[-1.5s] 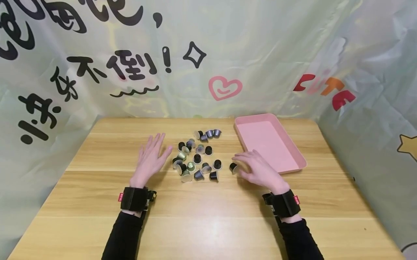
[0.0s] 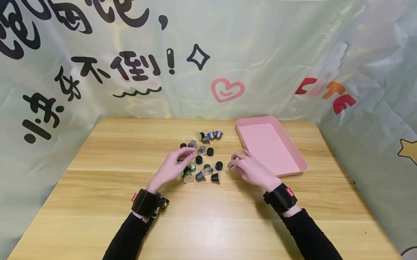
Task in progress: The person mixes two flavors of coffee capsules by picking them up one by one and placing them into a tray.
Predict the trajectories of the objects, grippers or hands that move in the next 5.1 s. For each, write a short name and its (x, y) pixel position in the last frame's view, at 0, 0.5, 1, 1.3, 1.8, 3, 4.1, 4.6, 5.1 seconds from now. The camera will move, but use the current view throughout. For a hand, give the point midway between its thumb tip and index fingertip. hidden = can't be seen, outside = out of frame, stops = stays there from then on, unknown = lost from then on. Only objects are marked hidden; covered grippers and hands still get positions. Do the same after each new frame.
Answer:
pink plastic tray: (270, 146) (270, 146) (270, 146) (269, 146) (259, 146) (258, 150) stops
black coffee capsule: (232, 168) (247, 147) (254, 150) hidden hidden (239, 158) stops
left hand: (199, 154) (196, 155) (195, 154) (195, 153) (193, 153) (194, 155) (205, 174) (205, 178) (205, 182)
right hand: (235, 169) (249, 150) (256, 154) (254, 155) (244, 153) (241, 177) (236, 164) stops

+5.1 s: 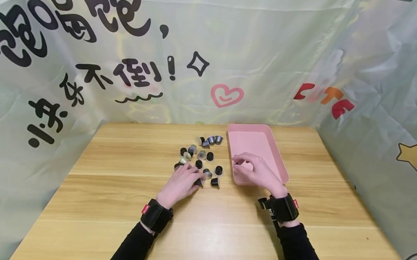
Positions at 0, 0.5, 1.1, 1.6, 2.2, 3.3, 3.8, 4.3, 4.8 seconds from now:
blue-gray coffee capsule: (199, 183) (198, 182) (199, 177) (199, 169) (214, 159) (240, 140) stops
left hand: (205, 186) (205, 185) (207, 181) (208, 173) (226, 163) (222, 146) (184, 153) stops
right hand: (237, 165) (239, 164) (247, 158) (259, 149) (265, 145) (259, 147) (244, 156) (233, 166) (223, 177)

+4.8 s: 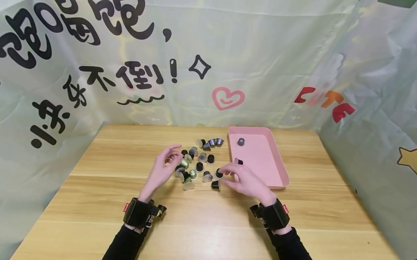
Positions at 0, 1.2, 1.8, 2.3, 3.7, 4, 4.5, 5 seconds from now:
black coffee capsule: (216, 185) (216, 185) (216, 186) (217, 186) (219, 185) (219, 184) (224, 175) (231, 164)
right hand: (224, 179) (217, 189) (217, 191) (219, 192) (219, 191) (218, 187) (223, 177) (230, 168)

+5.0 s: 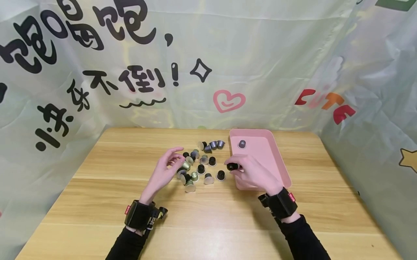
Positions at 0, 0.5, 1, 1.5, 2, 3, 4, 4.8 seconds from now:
black coffee capsule: (233, 166) (235, 160) (237, 156) (239, 153) (243, 151) (252, 139) (255, 156) (255, 156)
right hand: (231, 170) (234, 164) (236, 160) (238, 157) (242, 154) (252, 141) (253, 147) (231, 161)

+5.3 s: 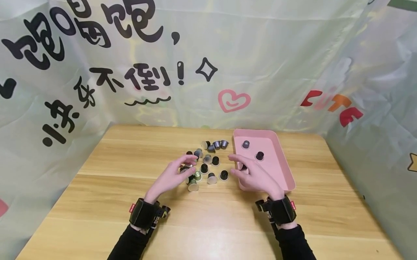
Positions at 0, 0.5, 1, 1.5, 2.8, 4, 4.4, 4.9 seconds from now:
black coffee capsule: (191, 178) (191, 178) (191, 178) (191, 178) (189, 184) (187, 181) (191, 174) (202, 169)
left hand: (199, 164) (201, 166) (206, 172) (208, 175) (195, 186) (195, 182) (201, 176) (212, 170)
right hand: (233, 165) (228, 169) (225, 174) (224, 177) (227, 174) (227, 173) (231, 169) (237, 163)

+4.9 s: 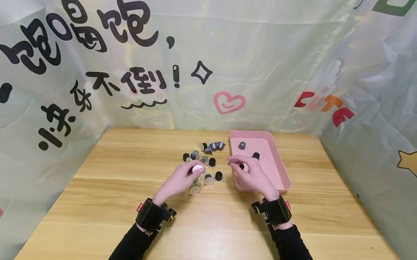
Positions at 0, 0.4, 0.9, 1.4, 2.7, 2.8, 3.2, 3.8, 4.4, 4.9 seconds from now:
black coffee capsule: (197, 169) (213, 167) (231, 163) (237, 160) hidden hidden (266, 164) stops
left hand: (208, 171) (223, 167) (239, 164) (245, 162) (236, 158) (230, 157) (210, 156) (201, 157) stops
right hand: (233, 163) (239, 159) (241, 157) (244, 155) (255, 151) (254, 151) (238, 157) (221, 173) (218, 179) (220, 183)

